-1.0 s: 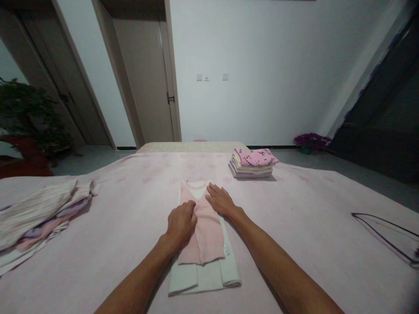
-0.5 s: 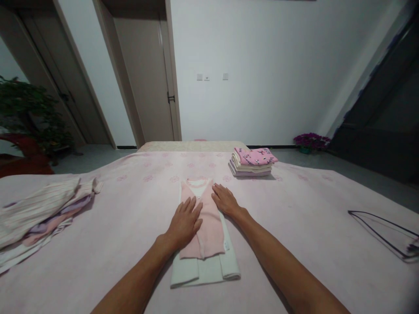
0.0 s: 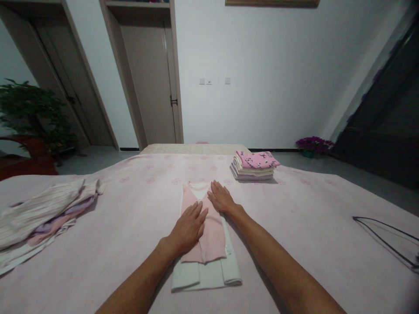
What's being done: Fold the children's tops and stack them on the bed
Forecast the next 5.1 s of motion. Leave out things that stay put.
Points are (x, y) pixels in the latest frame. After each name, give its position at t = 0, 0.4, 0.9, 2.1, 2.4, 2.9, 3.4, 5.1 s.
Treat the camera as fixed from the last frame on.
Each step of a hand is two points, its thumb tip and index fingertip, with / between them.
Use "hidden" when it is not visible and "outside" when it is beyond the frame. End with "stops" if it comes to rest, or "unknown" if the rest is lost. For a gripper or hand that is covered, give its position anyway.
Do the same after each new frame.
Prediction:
left hand: (202, 224)/(208, 210) (203, 227)/(209, 212) (200, 222)/(205, 211) (204, 228)/(207, 211) (203, 232)/(207, 215) (196, 261)/(204, 238) (174, 245)/(183, 240) (178, 234)/(180, 243)
right hand: (209, 193)/(212, 184) (209, 194)/(211, 185) (209, 256)/(208, 245) (215, 234)/(210, 223) (216, 231)/(212, 222) (219, 228)/(214, 221) (230, 231)/(218, 230) (225, 231)/(219, 234)

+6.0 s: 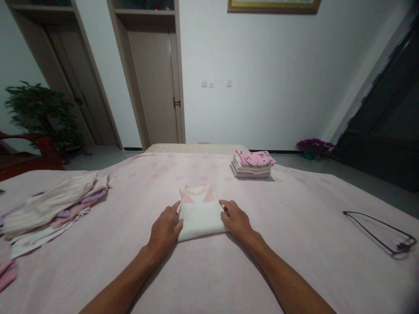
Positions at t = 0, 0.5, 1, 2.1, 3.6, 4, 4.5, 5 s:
white top with pink vest front: (201, 215) (204, 214) (204, 214) (200, 216) (191, 206) (194, 195) (197, 211) (199, 210)
left hand: (181, 218)/(182, 203) (189, 235)/(192, 214) (175, 238)/(190, 216) (182, 230)/(189, 219) (175, 207)/(168, 212) (176, 204)/(174, 201) (171, 208)/(177, 206) (190, 229)/(193, 218)
right hand: (225, 212)/(219, 202) (224, 215)/(217, 204) (228, 222)/(221, 206) (218, 214)/(213, 206) (211, 204)/(212, 204) (216, 197)/(214, 191) (224, 199)/(217, 197) (218, 206)/(211, 208)

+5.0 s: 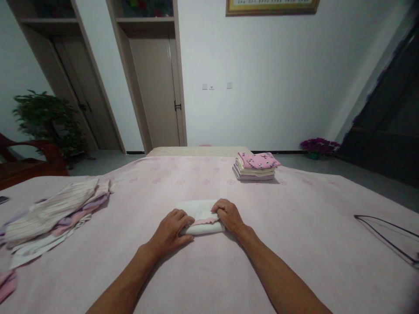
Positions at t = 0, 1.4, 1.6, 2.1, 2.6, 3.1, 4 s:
white top with pink vest front: (200, 216) (240, 180) (245, 178) (265, 143) (262, 154) stops
left hand: (192, 236)/(194, 224) (176, 210)/(175, 201) (177, 212)/(178, 203) (178, 212)/(180, 205) (178, 212)/(181, 206) (180, 212)/(182, 208) (181, 212)/(185, 214)
right hand: (220, 212)/(213, 213) (246, 178)/(242, 175) (253, 179)/(250, 175) (264, 146)/(264, 141) (259, 157)/(265, 151) (258, 161)/(257, 162) (248, 157)/(248, 153)

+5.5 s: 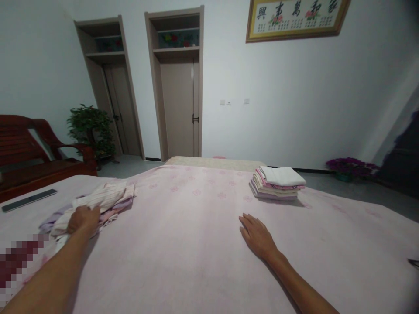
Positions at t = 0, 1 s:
cream striped top: (97, 202) (193, 218)
left hand: (104, 205)/(97, 209) (185, 223)/(182, 211)

